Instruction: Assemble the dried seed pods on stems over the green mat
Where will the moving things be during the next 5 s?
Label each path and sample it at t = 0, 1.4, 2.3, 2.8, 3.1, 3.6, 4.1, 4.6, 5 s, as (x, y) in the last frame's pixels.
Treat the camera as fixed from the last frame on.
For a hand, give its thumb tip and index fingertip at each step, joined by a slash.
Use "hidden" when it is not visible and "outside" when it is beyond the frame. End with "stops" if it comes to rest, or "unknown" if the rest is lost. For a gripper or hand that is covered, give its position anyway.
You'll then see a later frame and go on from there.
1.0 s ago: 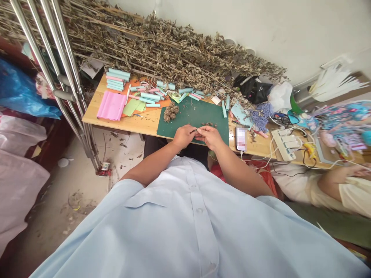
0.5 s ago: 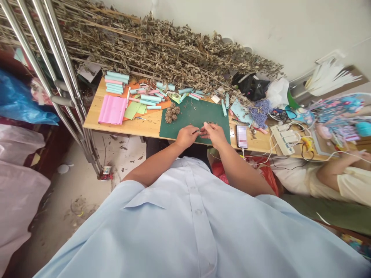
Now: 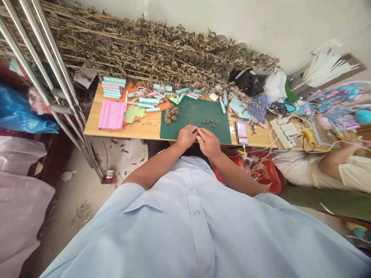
left hand: (197, 131)/(198, 133) (193, 127)/(192, 126) (189, 125)/(188, 123) (191, 126)/(190, 124) (192, 127)/(191, 125) (192, 127)/(192, 126) stops
right hand: (198, 136)/(195, 130) (196, 136)/(195, 132) (193, 122)/(189, 116) (193, 124)/(186, 118) (192, 124)/(185, 118) (194, 125)/(191, 116) (195, 130)/(188, 124) (201, 128)/(194, 120) (196, 129)/(187, 123)

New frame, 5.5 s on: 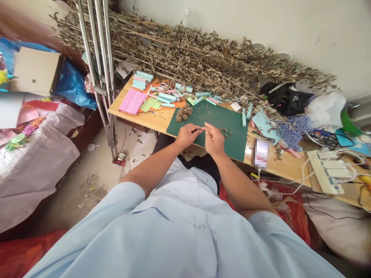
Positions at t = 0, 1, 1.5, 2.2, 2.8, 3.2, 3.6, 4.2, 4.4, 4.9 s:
right hand: (207, 131)/(203, 123) (205, 131)/(204, 125) (204, 129)/(204, 123) (208, 132)/(203, 122) (205, 135)/(198, 128) (207, 134)/(200, 126) (204, 131)/(196, 124) (205, 133)/(196, 126) (204, 132)/(196, 125) (210, 138)/(209, 134)

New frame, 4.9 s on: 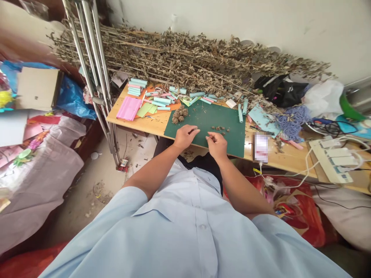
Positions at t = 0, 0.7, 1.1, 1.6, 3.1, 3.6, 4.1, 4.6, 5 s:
light blue paper tube: hidden (203, 131) (208, 139) (209, 142) (207, 144) (203, 147) (206, 143) stops
left hand: (199, 130)/(198, 129) (207, 122)/(204, 127) (215, 130)/(210, 135) (213, 136)/(214, 141) (212, 140)/(211, 144) (211, 136)/(208, 142) (211, 137)/(212, 144) (212, 138)/(211, 144) (210, 141)/(209, 146)
right hand: (208, 137)/(207, 134) (200, 142)/(209, 123) (203, 148)/(218, 120) (201, 154)/(220, 126) (201, 155)/(218, 129) (198, 155)/(218, 130) (199, 154)/(221, 126) (200, 154)/(219, 128) (201, 154)/(217, 130)

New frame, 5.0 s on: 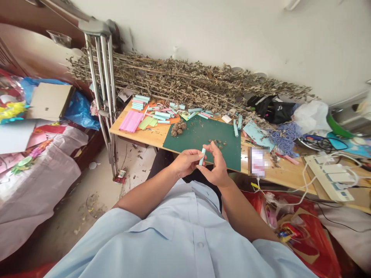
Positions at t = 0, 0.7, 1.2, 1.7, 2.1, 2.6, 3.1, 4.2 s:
light blue paper tube: (202, 157) (204, 157) (204, 160) (207, 153) (205, 155) (197, 155) (190, 155) hidden
left hand: (206, 154)/(206, 159) (207, 152)/(208, 158) (209, 155)/(210, 161) (204, 157)/(202, 153) (202, 155)/(200, 152) (194, 154)/(193, 152) (190, 157)/(191, 156) (134, 110)/(136, 108)
right hand: (198, 166)/(212, 143) (199, 167)/(213, 144) (212, 151)/(205, 151) (213, 154)/(212, 150) (209, 156)/(209, 152) (202, 157)/(201, 152) (193, 156)/(192, 153) (203, 151)/(202, 148)

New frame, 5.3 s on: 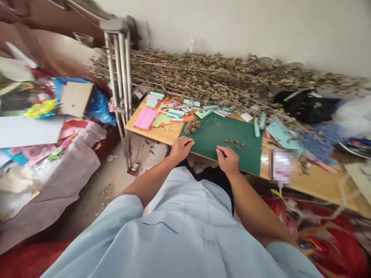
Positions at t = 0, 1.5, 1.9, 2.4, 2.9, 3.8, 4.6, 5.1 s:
light blue paper tube: (207, 113) (207, 113) (212, 119) (220, 130) (226, 160) (220, 154) (218, 145) (219, 146)
small dried seed pod: hidden hidden hidden hidden hidden hidden (237, 144) (223, 146)
left hand: (192, 141)/(194, 143) (177, 117)/(180, 118) (207, 121)/(206, 117) (217, 135)/(212, 132) (220, 163)/(219, 156) (224, 159)/(225, 154) (220, 149)/(221, 147) (222, 149)/(221, 150)
right hand: (218, 150)/(214, 148) (233, 157)/(232, 154) (235, 157)/(232, 155) (235, 157)/(232, 155) (221, 162)/(222, 156) (219, 161)/(220, 155) (238, 145)/(237, 146) (224, 146)/(223, 145)

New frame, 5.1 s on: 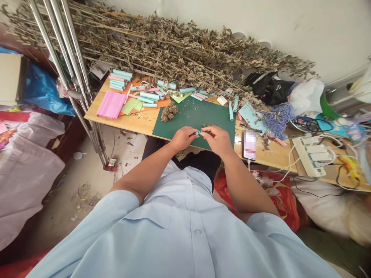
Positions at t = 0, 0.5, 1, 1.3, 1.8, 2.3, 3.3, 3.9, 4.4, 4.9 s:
left hand: (201, 136)/(200, 136) (200, 136)/(200, 137) (199, 136)/(200, 135) (199, 135)/(200, 135) (199, 135)/(199, 136) (199, 135)/(199, 135) (198, 135)/(201, 129) stops
right hand: (201, 133)/(201, 131) (199, 134)/(195, 134) (201, 133)/(200, 134) (201, 133)/(198, 134) (200, 136)/(198, 134) (202, 135)/(199, 134) (202, 135)/(198, 133) (218, 126)/(216, 123) (218, 129)/(219, 126) (215, 127)/(214, 126)

